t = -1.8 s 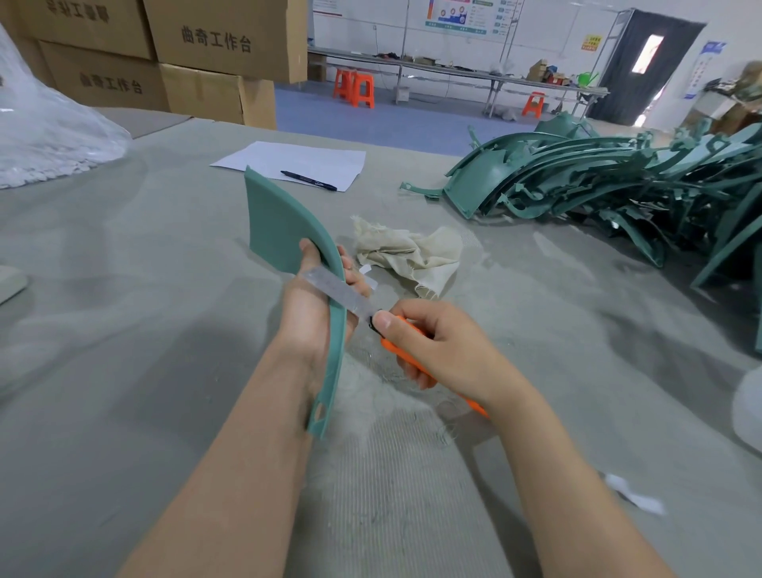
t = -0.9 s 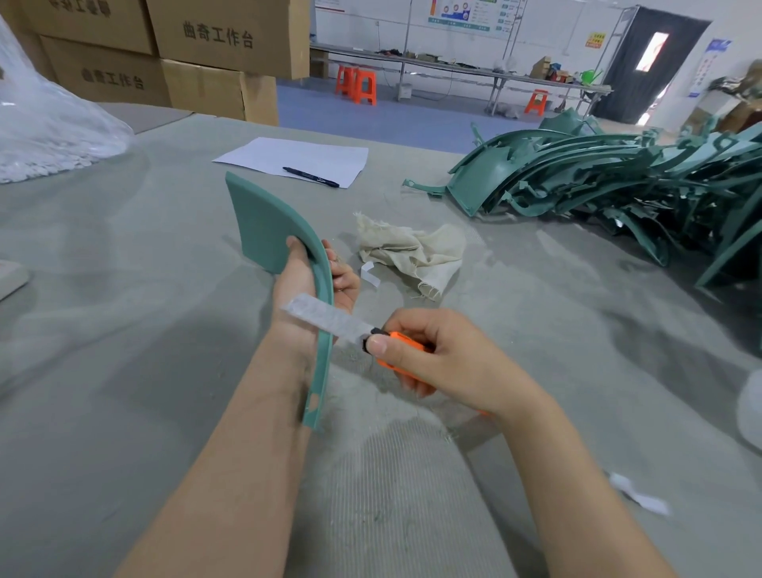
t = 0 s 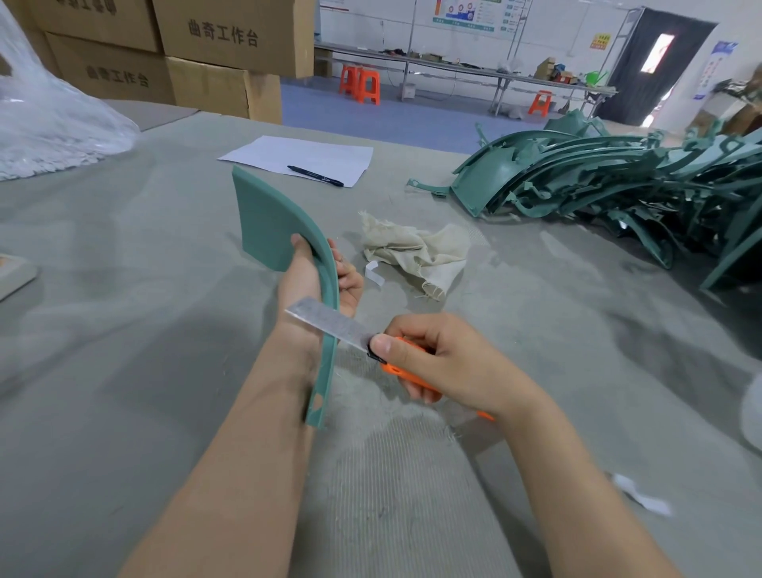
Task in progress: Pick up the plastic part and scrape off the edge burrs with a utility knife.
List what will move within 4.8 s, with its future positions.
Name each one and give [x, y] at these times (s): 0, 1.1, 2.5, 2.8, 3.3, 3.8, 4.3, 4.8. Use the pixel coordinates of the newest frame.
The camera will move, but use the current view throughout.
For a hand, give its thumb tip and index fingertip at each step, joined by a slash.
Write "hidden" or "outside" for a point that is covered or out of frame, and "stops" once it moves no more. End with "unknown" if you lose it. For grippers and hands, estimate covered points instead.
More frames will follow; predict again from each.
curved green plastic part: [292, 226] [296, 199] [329, 196] [373, 197] [453, 264] [442, 274] [457, 284] [538, 200]
orange utility knife: [399, 360] [426, 349] [445, 325] [460, 313] [549, 278] [547, 290] [570, 302] [586, 322]
left hand: [303, 228]/[335, 242] [317, 219]/[334, 259] [346, 225]/[351, 263] [375, 237]/[392, 240] [441, 281]/[457, 256] [406, 247]/[408, 243] [406, 266]/[425, 280] [395, 264]/[405, 263]
right hand: [367, 336]/[383, 368] [377, 364]/[387, 360] [398, 302]/[399, 304] [417, 286]/[423, 286] [533, 233]/[528, 247] [512, 268]/[526, 254] [537, 260]/[539, 276] [570, 284]/[569, 278]

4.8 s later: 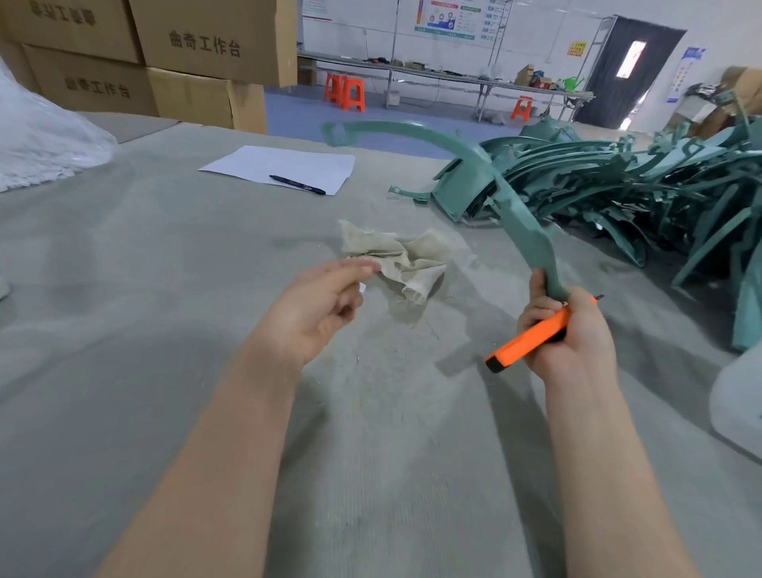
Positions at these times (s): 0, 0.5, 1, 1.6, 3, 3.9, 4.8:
curved green plastic part: [510, 205] [358, 236] [386, 244] [360, 232] [352, 226] [347, 223] [354, 223]
orange utility knife: [560, 322] [430, 307] [490, 298] [424, 313] [415, 320] [438, 312] [455, 308]
left hand: [373, 271]/[383, 270] [372, 244]/[390, 249] [379, 250]/[386, 243] [359, 243]/[367, 241] [352, 235]/[354, 229] [350, 232]/[351, 220] [355, 233]/[357, 217]
right hand: [543, 285]/[542, 280] [388, 297]/[404, 294] [494, 249]/[470, 296] [404, 282]/[417, 329] [391, 295]/[401, 333] [419, 282]/[422, 323] [443, 270]/[444, 309]

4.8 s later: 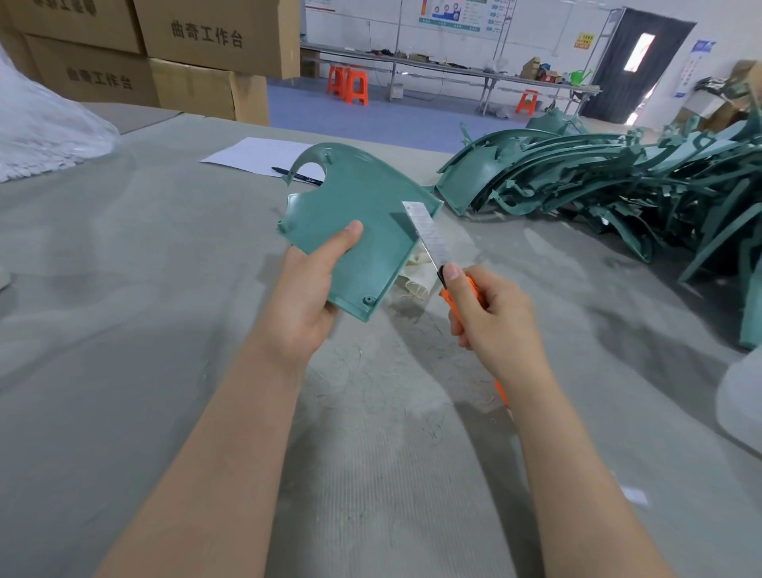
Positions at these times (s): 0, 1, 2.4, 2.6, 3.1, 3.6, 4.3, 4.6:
curved green plastic part: [357, 214] [382, 221] [360, 221] [363, 221] [369, 220] [364, 218] [377, 223] [376, 223]
orange utility knife: [460, 303] [486, 295] [444, 303] [476, 296] [477, 294] [473, 294] [477, 295] [456, 302]
left hand: [358, 225]/[360, 209] [381, 235]/[382, 218] [362, 229]/[364, 215] [364, 232]/[366, 216] [371, 232]/[374, 216] [362, 228]/[368, 217] [376, 236]/[381, 220] [375, 235]/[374, 218]
right hand: [448, 263]/[448, 304] [487, 254]/[467, 272] [430, 268]/[419, 292] [475, 253]/[458, 281] [477, 253]/[457, 278] [473, 254]/[452, 282] [480, 251]/[454, 276] [454, 261]/[435, 285]

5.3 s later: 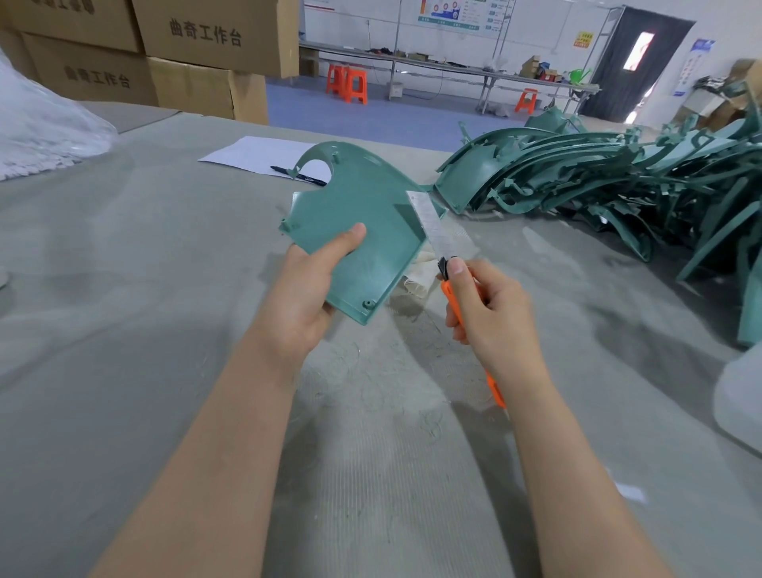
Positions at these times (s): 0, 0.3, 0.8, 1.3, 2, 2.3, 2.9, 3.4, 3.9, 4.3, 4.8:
curved green plastic part: [361, 216] [346, 212] [344, 213] [330, 210] [332, 252] [324, 277] [374, 267] [372, 269] [371, 269] [371, 269] [358, 215]
orange utility knife: [457, 298] [425, 312] [436, 306] [412, 319] [465, 315] [464, 318] [448, 323] [453, 329] [473, 327] [476, 328] [484, 323]
left hand: [361, 226]/[362, 212] [349, 221]/[351, 209] [346, 222]/[348, 210] [336, 219]/[337, 208] [332, 261]/[329, 243] [300, 252]/[206, 242] [424, 275]/[353, 215] [311, 236]/[290, 223] [310, 244]/[297, 244] [316, 247]/[299, 249] [355, 248]/[352, 238]
right hand: [453, 258]/[434, 282] [406, 280]/[404, 309] [421, 272]/[411, 293] [391, 294]/[392, 319] [439, 279]/[434, 286] [431, 280]/[435, 295] [406, 311]/[420, 321] [418, 322]/[426, 324] [437, 304]/[450, 313] [442, 302]/[454, 314] [455, 272]/[455, 285]

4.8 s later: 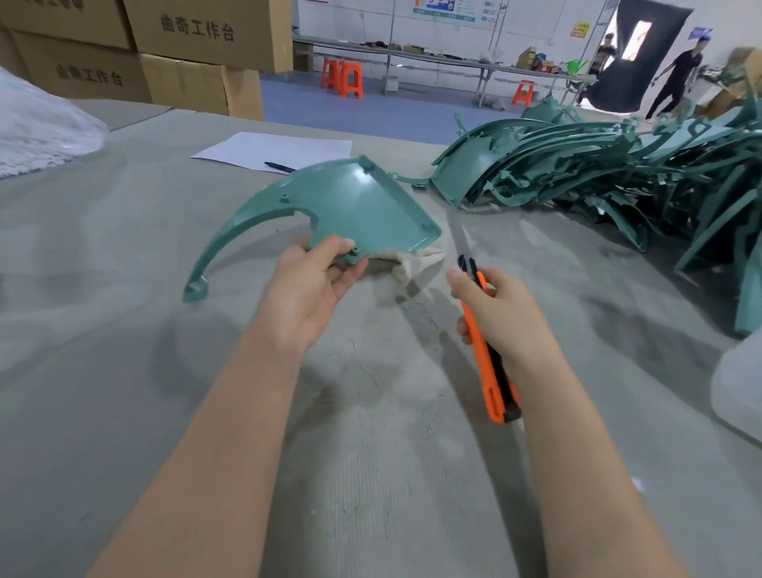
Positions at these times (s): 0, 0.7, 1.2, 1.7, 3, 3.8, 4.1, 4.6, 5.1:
curved green plastic part: [351, 209] [379, 234] [332, 195] [334, 251] [338, 237] stops
orange utility knife: [480, 316] [486, 291] [486, 290] [473, 298] [419, 313] [408, 311] [408, 308] [400, 309] [397, 310]
left hand: [349, 243]/[346, 232] [392, 232]/[390, 224] [354, 191]/[366, 198] [334, 235]/[343, 240] [335, 223]/[344, 222] [333, 222]/[342, 222] [343, 224]/[361, 221] [341, 224]/[367, 220] [342, 225]/[361, 224]
right hand: [450, 264]/[450, 278] [452, 262]/[461, 265] [473, 242]/[460, 267] [459, 248]/[455, 288] [405, 265]/[401, 306] [398, 261]/[384, 302] [397, 259]/[385, 301] [390, 263]/[381, 306] [385, 263]/[383, 310]

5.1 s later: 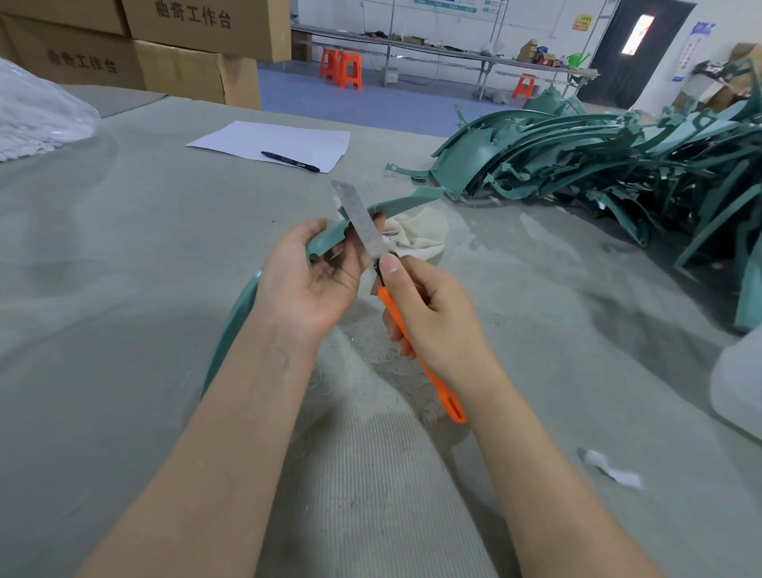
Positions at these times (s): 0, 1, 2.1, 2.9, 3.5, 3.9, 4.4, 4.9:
curved green plastic part: [335, 232] [342, 240] [334, 237] [365, 229] [357, 218] [359, 216] [345, 219] [352, 224]
orange utility knife: [395, 303] [440, 292] [414, 298] [448, 277] [491, 278] [483, 279] [467, 276] [479, 293]
left hand: [339, 216]/[359, 215] [344, 218]/[363, 219] [341, 218]/[360, 218] [360, 219]/[386, 222] [348, 206]/[360, 206] [350, 203]/[368, 203] [344, 207]/[362, 208] [349, 211]/[368, 208]
right hand: [383, 254]/[381, 303] [420, 242]/[423, 285] [394, 253]/[387, 289] [409, 257]/[408, 264] [496, 222]/[464, 269] [487, 223]/[458, 279] [467, 219]/[445, 278] [479, 231]/[457, 286]

